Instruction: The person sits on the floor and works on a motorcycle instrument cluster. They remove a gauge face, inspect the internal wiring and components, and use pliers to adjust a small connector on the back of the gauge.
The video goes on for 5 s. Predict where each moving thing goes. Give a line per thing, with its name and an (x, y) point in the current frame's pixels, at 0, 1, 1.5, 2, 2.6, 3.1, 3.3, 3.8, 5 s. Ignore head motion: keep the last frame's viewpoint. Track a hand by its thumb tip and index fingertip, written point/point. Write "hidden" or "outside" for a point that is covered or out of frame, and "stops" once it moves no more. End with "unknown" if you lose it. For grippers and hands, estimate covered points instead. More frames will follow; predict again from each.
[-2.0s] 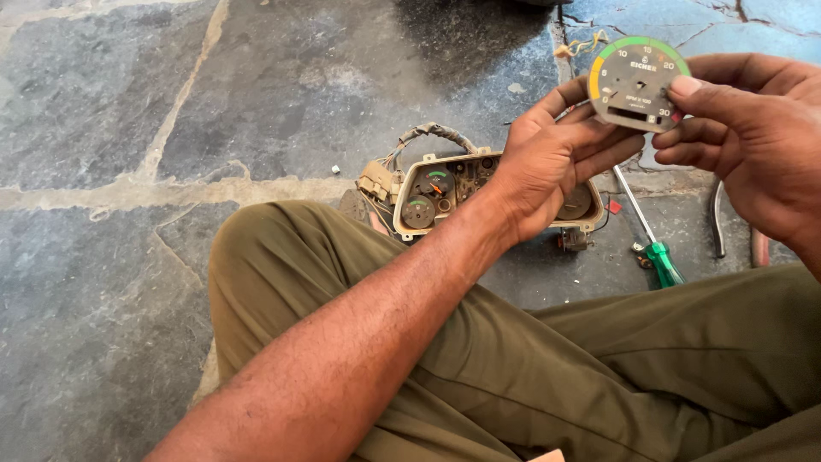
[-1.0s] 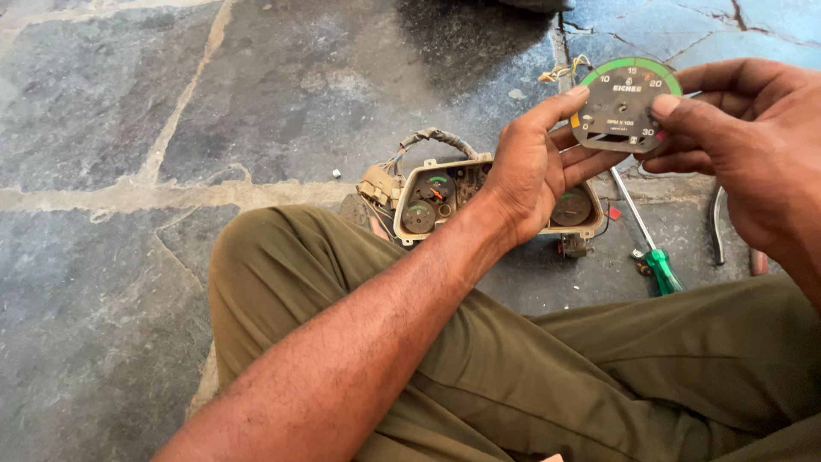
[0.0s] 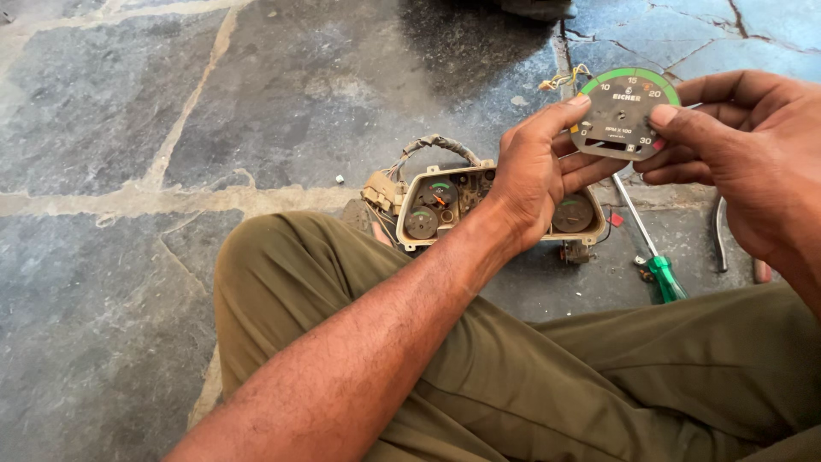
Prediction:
left hand: (576, 102)/(604, 104) (615, 130)/(598, 98) (615, 129)/(600, 99) (614, 130)/(601, 101) (613, 126)/(593, 97) (613, 131)/(597, 98) (614, 131)/(599, 99) (611, 129)/(596, 99) (615, 134)/(585, 97)

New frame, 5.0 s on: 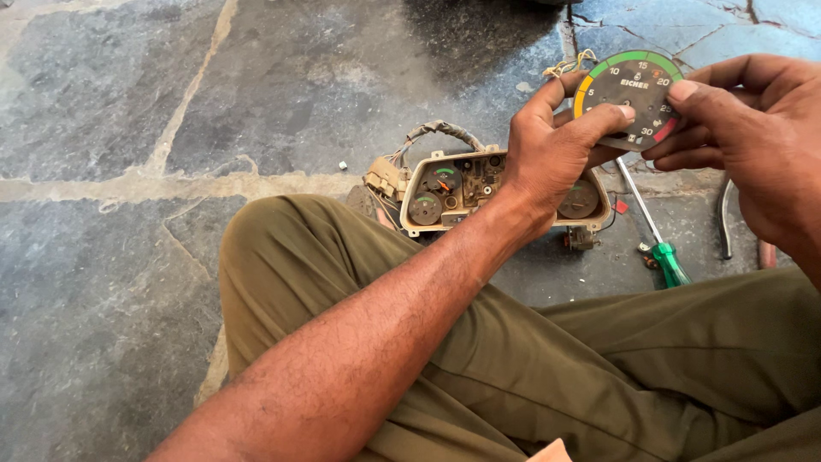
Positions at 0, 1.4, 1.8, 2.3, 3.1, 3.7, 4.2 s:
left hand: (624, 112)/(593, 75) (615, 108)/(611, 80) (614, 110)/(613, 84) (610, 109)/(608, 78) stops

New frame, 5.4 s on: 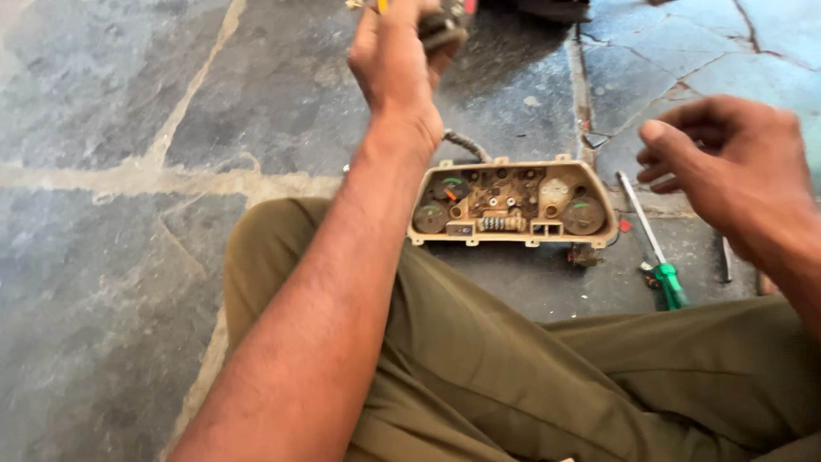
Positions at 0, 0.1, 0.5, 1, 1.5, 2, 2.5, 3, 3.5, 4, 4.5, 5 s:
round Eicher tachometer gauge: (430, 15) (418, 37) (484, 75) (491, 86) (553, 120) (596, 151) (607, 150) (611, 151) (616, 152) stops
left hand: outside/(423, 2) (395, 3)/(405, 11) (445, 40)/(453, 48) (469, 55)/(475, 63) (543, 118)/(533, 98) (594, 145)/(571, 124) (607, 143)/(579, 121) (608, 150)/(589, 122) (593, 116)/(610, 131) (585, 106)/(612, 129) (590, 107)/(615, 131) (595, 109)/(612, 131)
right hand: (653, 132)/(660, 130) (614, 131)/(622, 129) (557, 139)/(539, 124) (539, 164)/(539, 155) (693, 166)/(680, 157) (670, 149)/(672, 138) (639, 164)/(644, 149) (644, 161)/(648, 156) (645, 154)/(652, 144) (643, 155)/(653, 149) (631, 152)/(653, 145) (644, 157)/(657, 148)

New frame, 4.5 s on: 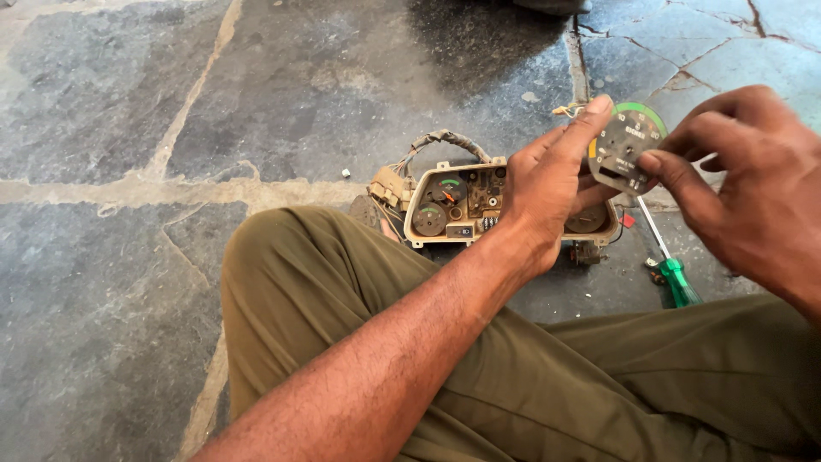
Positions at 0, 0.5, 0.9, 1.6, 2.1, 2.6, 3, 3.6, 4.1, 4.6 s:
round Eicher tachometer gauge: (627, 148) (628, 152) (641, 143) (670, 135) (679, 117) (672, 119) (671, 130) (662, 131) (633, 135) (629, 135)
left hand: (597, 106)/(621, 131) (601, 109)/(619, 130) (599, 108)/(629, 119) (631, 126)/(636, 109) (632, 123)/(642, 103) (632, 125)/(641, 105) (633, 126)/(642, 106) (643, 121)/(636, 106) (630, 147)/(637, 120) (624, 139)/(631, 121)
right hand: (640, 153)/(662, 146) (653, 158)/(667, 149) (673, 150)/(688, 134) (708, 129)/(687, 143) (705, 134)/(691, 139) (684, 145)/(688, 134) (677, 154)/(677, 144) (671, 158)/(676, 153) (651, 156)/(660, 139) (646, 157)/(654, 137)

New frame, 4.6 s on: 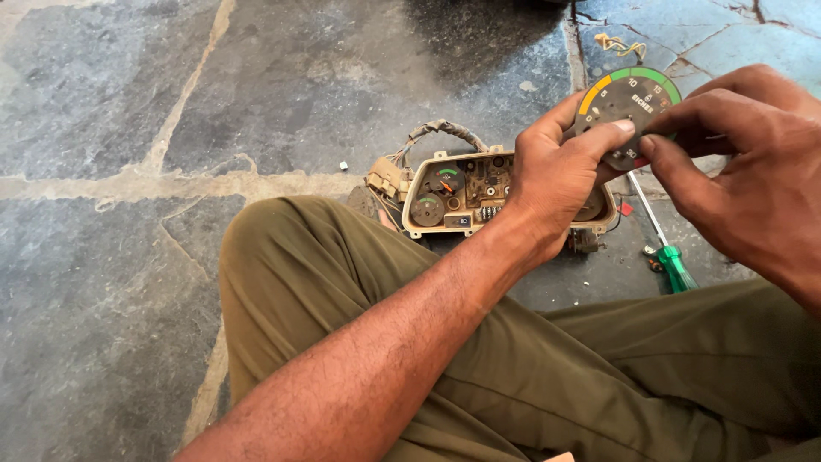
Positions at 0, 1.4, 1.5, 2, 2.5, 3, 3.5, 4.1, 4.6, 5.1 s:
round Eicher tachometer gauge: (629, 118) (626, 115) (626, 114) (627, 112) (624, 112) (625, 114) (628, 112) (606, 112) (612, 107) (613, 110)
left hand: (624, 122)/(631, 104) (625, 117)/(626, 101) (623, 118)/(627, 102) (623, 115)/(627, 106) (622, 117)/(628, 104) (623, 118)/(630, 109) (624, 120)/(627, 113) (608, 117)/(608, 104) stops
right hand: (646, 139)/(654, 119) (649, 131)/(660, 112) (649, 130)/(658, 112) (644, 131)/(657, 114) (643, 131)/(652, 116) (645, 132)/(658, 116) (642, 132)/(664, 124) (689, 106)/(706, 93) (670, 117)/(668, 113) (672, 119)/(671, 115)

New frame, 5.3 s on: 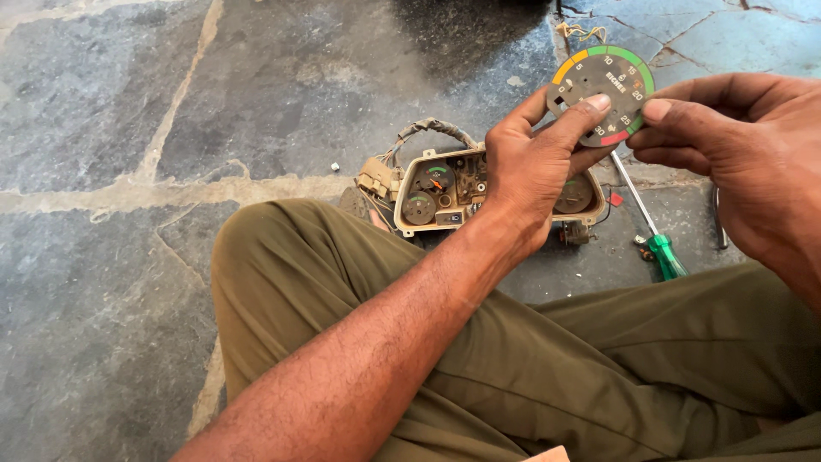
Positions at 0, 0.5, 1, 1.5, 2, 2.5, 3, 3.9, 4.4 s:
left hand: (598, 103)/(599, 88) (600, 101)/(603, 87) (606, 92)/(611, 72) (605, 98)/(608, 74) (607, 104)/(607, 74) (604, 108)/(614, 85) (592, 109)/(604, 96) stops
right hand: (660, 100)/(658, 100) (658, 106)/(668, 95) (634, 118)/(648, 90) (631, 119)/(647, 100) (633, 125)/(650, 113) (630, 121)/(651, 112) (685, 80)/(693, 108) (649, 93)/(659, 60) (663, 94)/(672, 64)

